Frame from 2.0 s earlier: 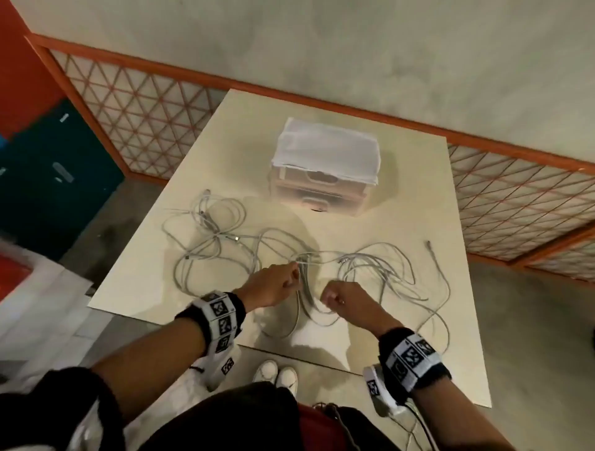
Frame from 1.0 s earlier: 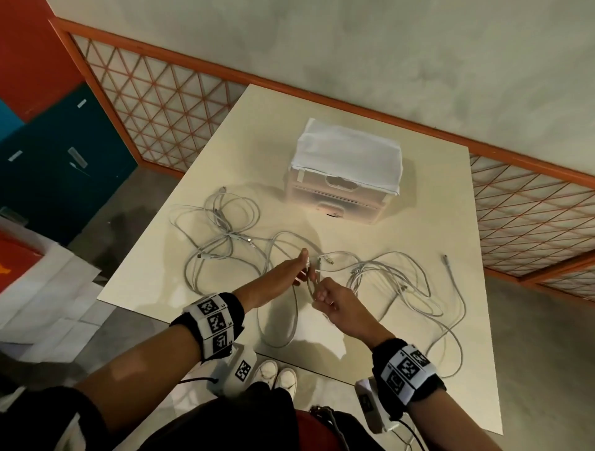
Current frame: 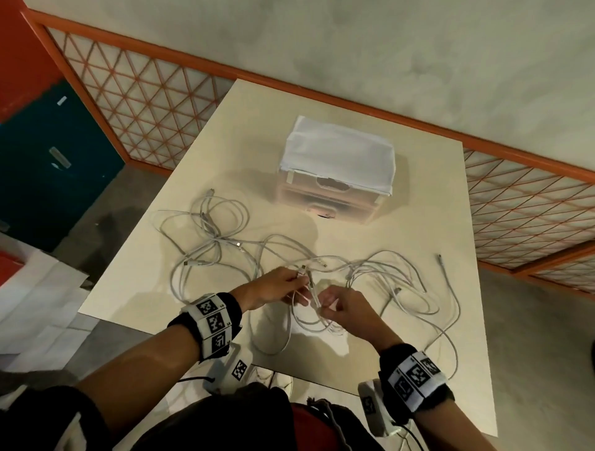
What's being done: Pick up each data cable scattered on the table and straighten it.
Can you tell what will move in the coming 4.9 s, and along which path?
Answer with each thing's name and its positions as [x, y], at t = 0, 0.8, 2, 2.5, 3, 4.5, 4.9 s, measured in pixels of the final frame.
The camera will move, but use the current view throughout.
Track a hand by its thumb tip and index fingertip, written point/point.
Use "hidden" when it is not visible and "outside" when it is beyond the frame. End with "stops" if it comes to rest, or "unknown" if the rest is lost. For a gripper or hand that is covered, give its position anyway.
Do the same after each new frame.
bunch of white data cables: [309, 281] [321, 260] [331, 257] [322, 256] [308, 258] [315, 251] [310, 257]
left hand: [309, 278]/[311, 291] [320, 203]/[325, 218] [296, 190]/[296, 190] [258, 156]/[261, 159] [290, 167]/[303, 166] [265, 140]/[261, 161] [326, 164]/[321, 181]
right hand: [318, 311]/[319, 303] [333, 273]/[328, 288] [364, 257]/[359, 254] [393, 285]/[384, 290] [329, 224]/[322, 238] [393, 295]/[393, 298] [317, 231]/[315, 215]

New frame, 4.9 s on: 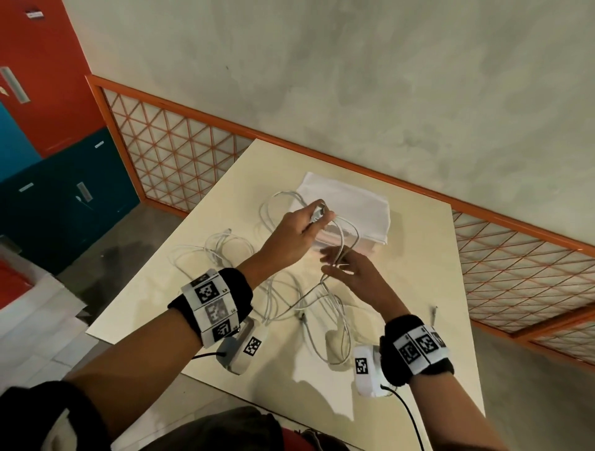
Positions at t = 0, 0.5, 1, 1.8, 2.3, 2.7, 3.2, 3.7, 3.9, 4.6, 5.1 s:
bunch of white data cables: [314, 290] [306, 289] [316, 288] [308, 286] [307, 284] [306, 291] [304, 284] [314, 290] [313, 293] [316, 307] [295, 307]
left hand: [333, 210]/[329, 224] [266, 197]/[255, 179] [316, 230]/[315, 213] [291, 229]/[301, 219] [277, 228]/[282, 220] [280, 221]/[283, 220] [304, 200]/[305, 209] [254, 215]/[247, 203] [315, 234]/[324, 217] [303, 200]/[298, 215] [247, 214]/[239, 213]
right hand: [321, 269]/[320, 255] [339, 260]/[332, 257] [335, 239]/[325, 235] [364, 256]/[359, 257] [416, 303]/[411, 298] [413, 318]/[423, 309] [320, 265]/[319, 284] [348, 243]/[337, 254] [331, 240]/[324, 255] [352, 265]/[349, 281] [339, 283]/[332, 287]

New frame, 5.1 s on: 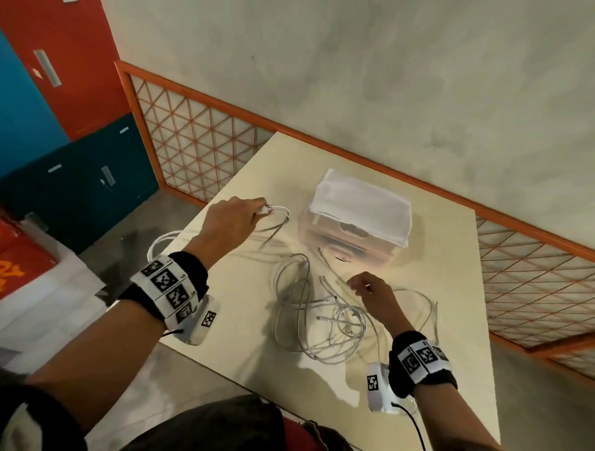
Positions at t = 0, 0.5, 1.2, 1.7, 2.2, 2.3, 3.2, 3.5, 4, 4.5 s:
bunch of white data cables: [311, 305] [302, 299] [300, 294] [289, 295] [308, 305] [310, 305] [312, 297] [313, 296] [325, 301] [324, 302]
left hand: [269, 208]/[261, 206] [259, 248]/[255, 247] [312, 216]/[312, 234] [305, 181]/[305, 207] [302, 271]/[294, 245] [306, 269]/[294, 258] [284, 220]/[267, 215] [335, 228]/[337, 246] [269, 147]/[268, 175] [312, 213]/[322, 210]
right hand: [356, 283]/[349, 287] [351, 295]/[354, 287] [312, 259]/[313, 257] [268, 265]/[270, 267] [322, 263]/[330, 269] [325, 254]/[335, 261] [359, 225]/[361, 255] [337, 204]/[338, 240] [349, 258]/[353, 277] [344, 223]/[344, 251]

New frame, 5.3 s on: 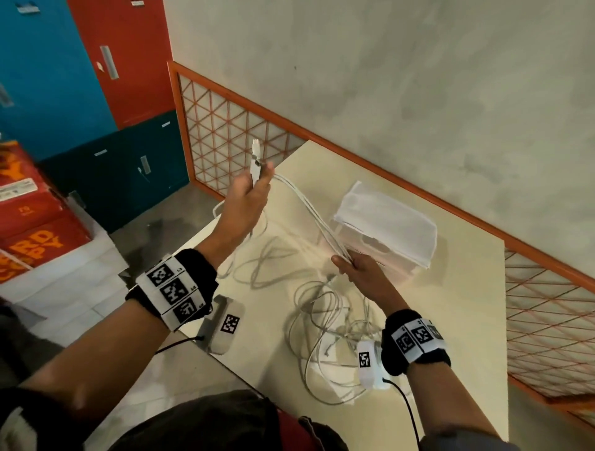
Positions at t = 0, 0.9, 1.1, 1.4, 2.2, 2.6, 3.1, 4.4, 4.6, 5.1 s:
bunch of white data cables: [318, 293] [321, 303] [326, 311] [332, 316] [313, 307] [325, 318] [317, 303] [311, 298] [308, 298] [297, 290]
left hand: [272, 163]/[260, 189] [274, 223]/[262, 235] [300, 242]/[286, 243] [345, 244]/[328, 255] [275, 180]/[274, 199] [355, 263]/[348, 274] [294, 203]/[294, 217] [337, 232]/[333, 250] [334, 236]/[330, 254] [285, 178]/[293, 198]
right hand: [329, 256]/[344, 272] [350, 285]/[343, 287] [371, 266]/[367, 272] [370, 254]/[368, 257] [404, 285]/[410, 306] [362, 253]/[364, 267] [369, 296]/[371, 291] [344, 247]/[347, 240] [336, 245]/[338, 239] [339, 279]/[336, 306]

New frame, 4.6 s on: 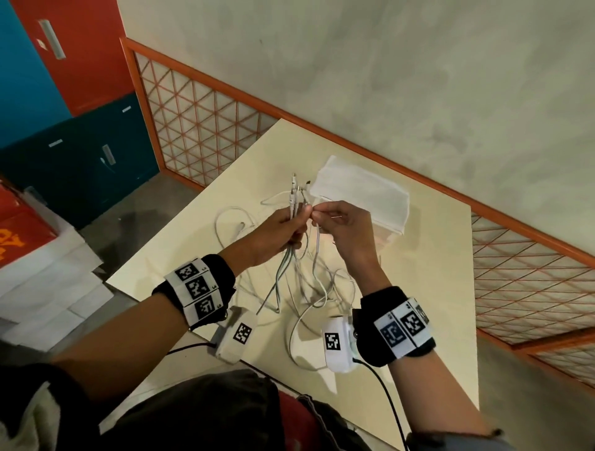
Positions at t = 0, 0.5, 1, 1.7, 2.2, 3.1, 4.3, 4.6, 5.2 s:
bunch of white data cables: [290, 268] [278, 261] [292, 270] [297, 260] [300, 265] [287, 248] [298, 254] [295, 266] [287, 262]
left hand: [310, 206]/[308, 224] [257, 151]/[267, 171] [321, 246]/[313, 241] [264, 162]/[267, 177] [294, 199]/[261, 169] [270, 167]/[264, 179] [320, 213]/[324, 208] [302, 225]/[294, 226] [316, 239]/[303, 234]
right hand: [313, 215]/[314, 209] [318, 248]/[317, 273] [326, 228]/[319, 240] [364, 254]/[362, 268] [377, 221]/[366, 236] [394, 254]/[387, 267] [374, 271]/[365, 275] [357, 278]/[370, 271] [326, 326]/[323, 324]

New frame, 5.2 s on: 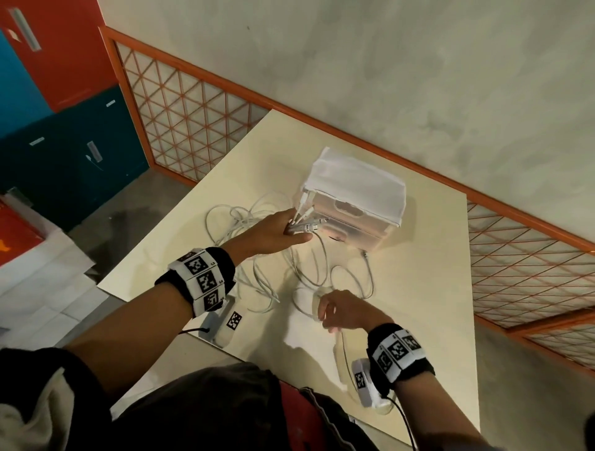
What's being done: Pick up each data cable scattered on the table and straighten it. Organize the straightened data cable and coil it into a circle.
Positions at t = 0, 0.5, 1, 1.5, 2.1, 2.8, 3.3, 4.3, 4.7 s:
bunch of white data cables: [284, 260] [295, 256] [297, 260] [297, 261] [304, 256] [306, 254] [312, 253] [319, 260] [321, 263]
left hand: [313, 236]/[299, 231] [324, 216]/[330, 233] [330, 222]/[343, 246] [333, 232]/[349, 256] [342, 225]/[352, 248] [351, 227]/[347, 255] [353, 220]/[363, 245] [366, 214]/[372, 247] [370, 215]/[371, 255]
right hand: [325, 323]/[322, 321] [339, 213]/[351, 197] [334, 220]/[335, 212] [333, 224]/[331, 217] [350, 204]/[348, 199] [349, 212]/[349, 212] [359, 213]/[358, 205] [377, 222]/[366, 217] [376, 227]/[362, 223]

